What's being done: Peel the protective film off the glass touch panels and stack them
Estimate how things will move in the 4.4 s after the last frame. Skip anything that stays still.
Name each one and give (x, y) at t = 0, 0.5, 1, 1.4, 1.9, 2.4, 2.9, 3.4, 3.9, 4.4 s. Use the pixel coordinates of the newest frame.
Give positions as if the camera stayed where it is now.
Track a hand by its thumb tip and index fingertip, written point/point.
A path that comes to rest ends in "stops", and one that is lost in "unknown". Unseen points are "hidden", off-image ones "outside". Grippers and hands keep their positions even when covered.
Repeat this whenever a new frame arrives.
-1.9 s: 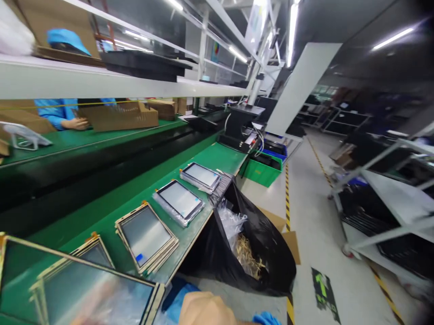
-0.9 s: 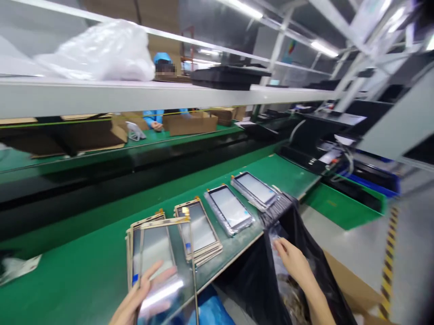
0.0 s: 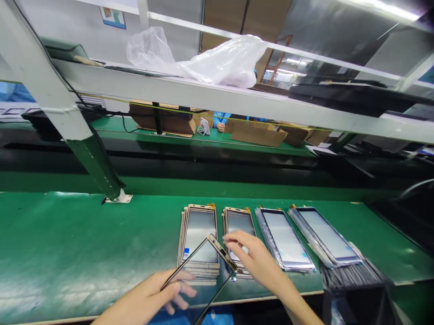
glass touch panel: (192, 289) (192, 297) (187, 294) (181, 290) (190, 294) (198, 298) (198, 299) (195, 298) (191, 288) (202, 242)
left hand: (184, 284)/(194, 278) (184, 295)/(197, 292) (183, 288)/(191, 292) (180, 272)/(187, 274) (182, 289)/(190, 292) (194, 293)/(200, 297) (190, 295)/(199, 297) (188, 292)/(197, 296) (187, 272)/(194, 274) (194, 239)/(195, 226)
right hand: (227, 244)/(223, 250) (217, 248)/(217, 258) (237, 261)/(230, 268) (284, 233)/(285, 239) (218, 247)/(220, 255) (229, 251)/(226, 249) (223, 252)/(230, 258) (229, 251)/(228, 258) (258, 267)/(250, 274) unknown

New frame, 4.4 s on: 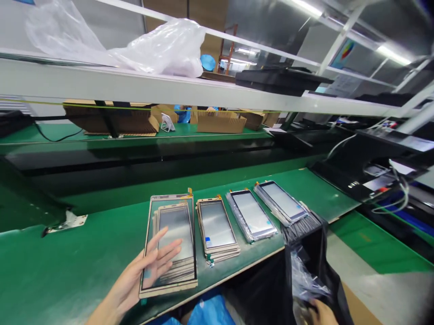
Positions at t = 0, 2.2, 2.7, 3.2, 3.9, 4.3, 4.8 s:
glass touch panel: (170, 244) (104, 239) outside hidden hidden hidden hidden
left hand: (158, 245)/(163, 229) (97, 246)/(91, 232) outside (122, 238)/(127, 230) (237, 213)/(237, 208) (233, 199)/(231, 194) (231, 208)/(231, 201)

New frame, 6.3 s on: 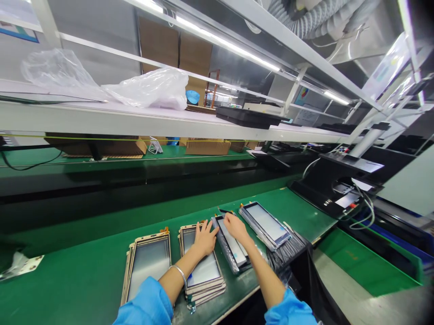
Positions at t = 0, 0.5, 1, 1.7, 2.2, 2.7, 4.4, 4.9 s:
glass touch panel: (234, 238) (204, 243) (152, 267) (133, 265) (151, 262) (151, 300) hidden (167, 318)
clear plastic film sleeve: (234, 238) (204, 243) (152, 267) (133, 265) (151, 256) (192, 214) hidden hidden
left hand: (220, 239)/(219, 228) (187, 239)/(199, 231) (140, 261)/(157, 245) (124, 262)/(131, 247) (149, 280)/(147, 248) (129, 298)/(140, 287) unknown
right hand: (225, 219)/(225, 224) (226, 226)/(226, 227) outside/(143, 324) (141, 318)/(135, 311) (155, 260)/(151, 268) (218, 203)/(221, 207) (304, 317)/(302, 317) (255, 272)/(248, 280)

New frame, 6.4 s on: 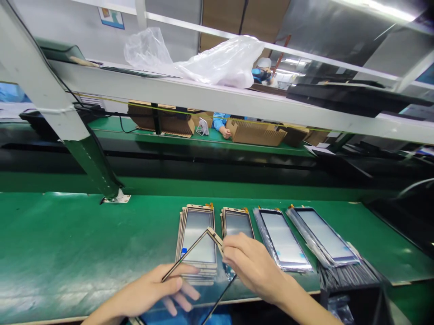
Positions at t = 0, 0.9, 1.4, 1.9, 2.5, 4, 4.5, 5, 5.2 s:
glass touch panel: (190, 284) (188, 291) (182, 268) (199, 235) (188, 238) (150, 219) hidden hidden hidden
left hand: (186, 278)/(198, 272) (183, 292)/(195, 284) (180, 250)/(190, 244) (189, 233)/(192, 219) (181, 240)/(184, 222) (144, 225)/(142, 212) unknown
right hand: (230, 258)/(224, 268) (220, 246)/(221, 253) unknown

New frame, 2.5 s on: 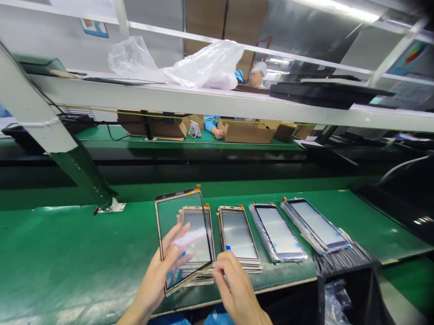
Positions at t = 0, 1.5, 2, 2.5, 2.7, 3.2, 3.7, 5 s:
glass touch panel: (184, 239) (146, 224) hidden hidden hidden hidden hidden hidden
left hand: (177, 241)/(179, 224) (140, 231)/(138, 218) unknown

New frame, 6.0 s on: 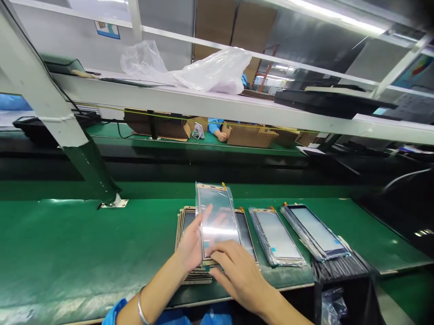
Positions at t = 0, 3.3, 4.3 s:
glass touch panel: (218, 223) (214, 263) (196, 282)
left hand: (203, 211)/(213, 206) (214, 254)/(208, 241) (184, 273)/(198, 258)
right hand: (213, 269)/(209, 263) (324, 287)/(324, 301) (230, 235)/(233, 252)

